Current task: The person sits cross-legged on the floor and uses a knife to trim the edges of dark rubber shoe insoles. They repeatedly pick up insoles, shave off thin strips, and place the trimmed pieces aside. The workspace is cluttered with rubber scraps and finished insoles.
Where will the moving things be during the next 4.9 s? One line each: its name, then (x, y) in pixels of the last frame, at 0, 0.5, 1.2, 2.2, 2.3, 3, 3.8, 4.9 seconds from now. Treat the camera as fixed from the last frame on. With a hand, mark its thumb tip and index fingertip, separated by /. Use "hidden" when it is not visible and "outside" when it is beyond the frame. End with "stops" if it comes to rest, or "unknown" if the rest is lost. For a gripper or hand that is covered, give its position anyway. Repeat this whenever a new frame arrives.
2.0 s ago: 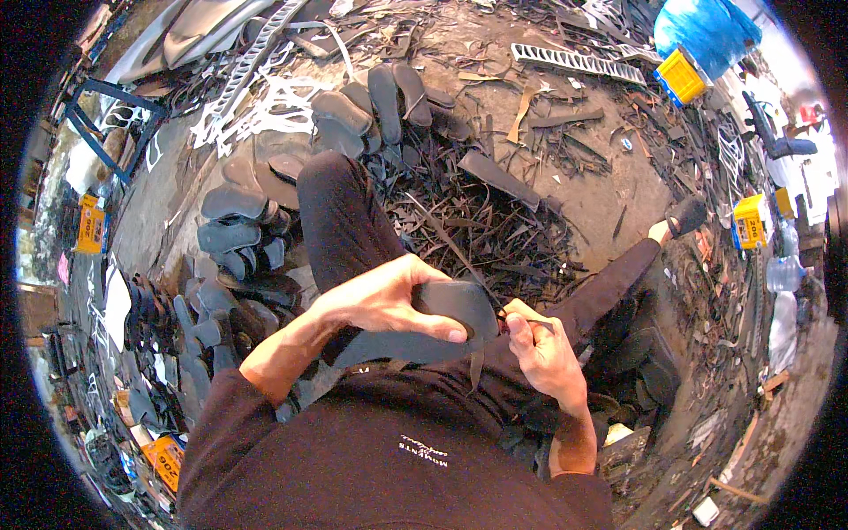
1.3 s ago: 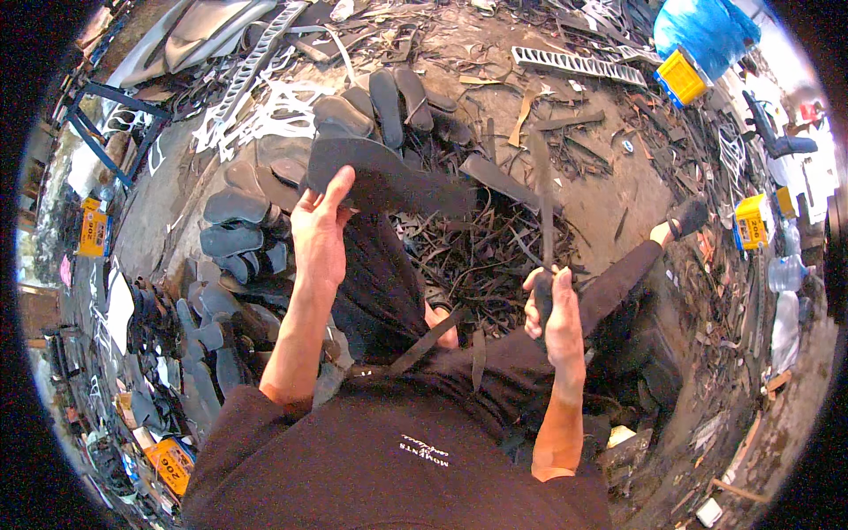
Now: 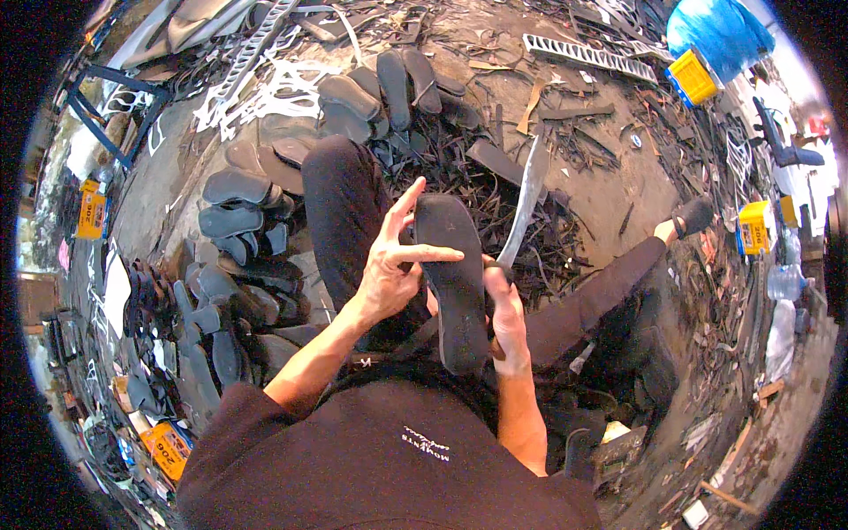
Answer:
long knife: (522, 219) (523, 181) (542, 143) (506, 252) (505, 249) (517, 190) (502, 240) (465, 267)
dark rubber insole: (454, 281) (367, 220) hidden hidden hidden hidden hidden hidden
dark rubber insole: (501, 167) (501, 167) (519, 133) (525, 204) (521, 204) (491, 261) (484, 262) (397, 186)
left hand: (412, 263)/(456, 239) (320, 256)/(336, 257) (293, 239)/(283, 226) (496, 173)/(471, 166) (497, 177)/(471, 169) (467, 191)/(468, 194) (476, 234)/(467, 218) (430, 202)/(429, 214)
right hand: (494, 266)/(473, 258) (493, 213)/(498, 214) (522, 177)/(535, 164) (528, 304)/(521, 310) (527, 298)/(522, 304) (486, 266)/(488, 258) (534, 290)/(516, 310) (479, 321)/(479, 330)

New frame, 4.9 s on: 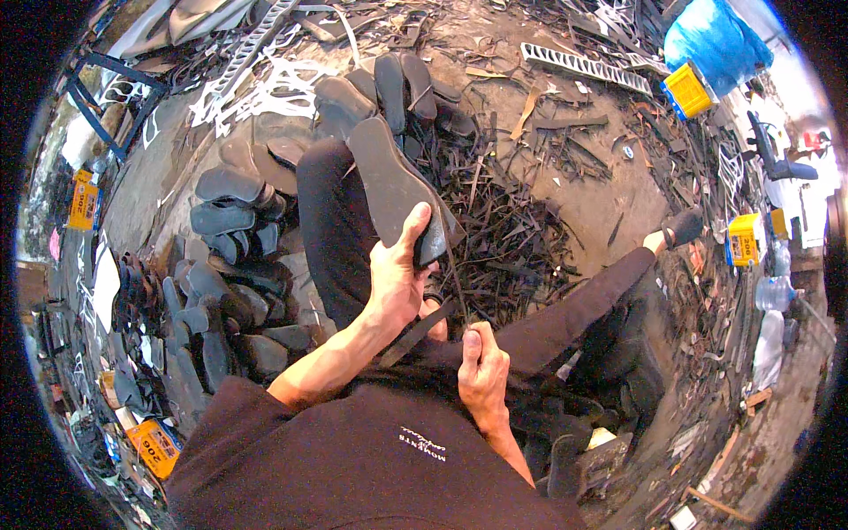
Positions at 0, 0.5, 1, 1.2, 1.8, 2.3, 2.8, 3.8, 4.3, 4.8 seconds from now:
long knife: (454, 272) (387, 197) (475, 179) (472, 237) (457, 253) (433, 285) (453, 269) (480, 207) (451, 258) (418, 213)
dark rubber insole: (398, 192) (374, 211) (410, 225) (420, 277) (412, 291) (410, 331) (411, 325) (407, 187) (406, 197) (398, 219)
left hand: (422, 207)/(420, 218) (381, 241)/(387, 250) (417, 271)/(426, 279) (415, 238)/(426, 245) (426, 220)/(432, 225) (422, 240)/(435, 260) (434, 241)/(446, 251) (423, 200)/(432, 211) (425, 221)/(434, 227) (410, 254)/(417, 261)
right hand: (468, 326)/(467, 334) (420, 233)/(423, 256) (453, 249)/(445, 237) (434, 318)/(441, 291) (435, 336)/(437, 319) (450, 332)/(458, 325) (471, 321)/(478, 318) (487, 279)/(484, 285) (465, 308)/(473, 306) (443, 246)/(432, 273)

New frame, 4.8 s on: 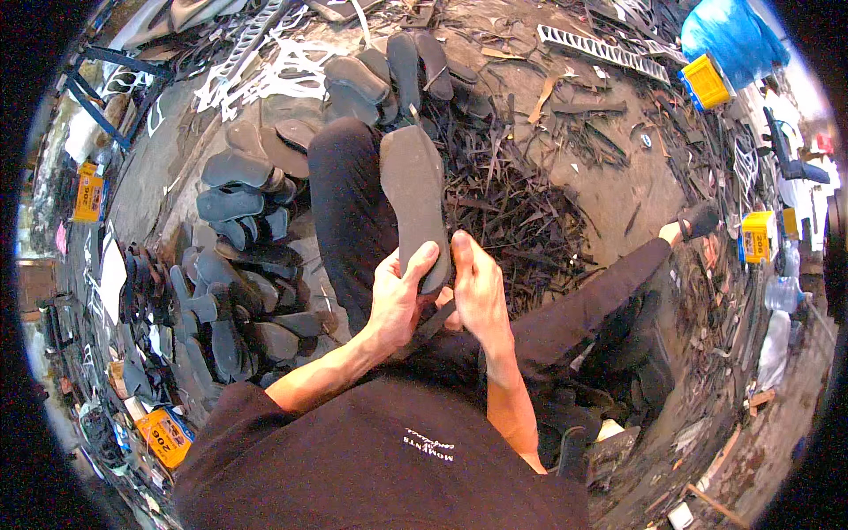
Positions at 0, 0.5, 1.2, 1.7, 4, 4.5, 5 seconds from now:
long knife: (437, 199) (519, 188) (533, 170) (451, 143) hidden hidden hidden
dark rubber insole: (416, 205) (463, 214) (431, 238) (202, 274) hidden hidden hidden
dark rubber insole: hidden hidden hidden hidden (261, 279) (199, 351) (196, 383)
left hand: (428, 243)/(435, 249) (461, 285)/(446, 249) (392, 290)/(410, 285) (222, 327)/(221, 313) (267, 282)/(264, 282) (200, 350)/(201, 356) (219, 297)/(208, 292)
right hand: (464, 235)/(450, 262) (473, 243)/(474, 235) (479, 205)/(488, 191) (434, 189)/(428, 196) unknown

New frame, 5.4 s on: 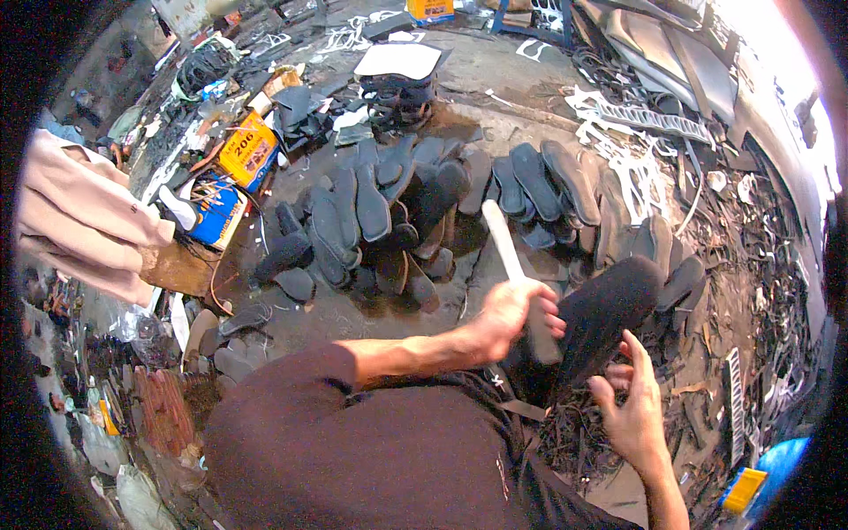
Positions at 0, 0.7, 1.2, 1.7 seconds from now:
flat pale strip: (514, 272) (288, 160) (307, 171) hidden
left hand: (543, 287)/(551, 293) (303, 164)/(283, 156) (645, 312)/(667, 276) (668, 350)/(665, 340)
right hand: (592, 389)/(627, 336) (618, 414)/(628, 384) (696, 486)/(704, 466) outside

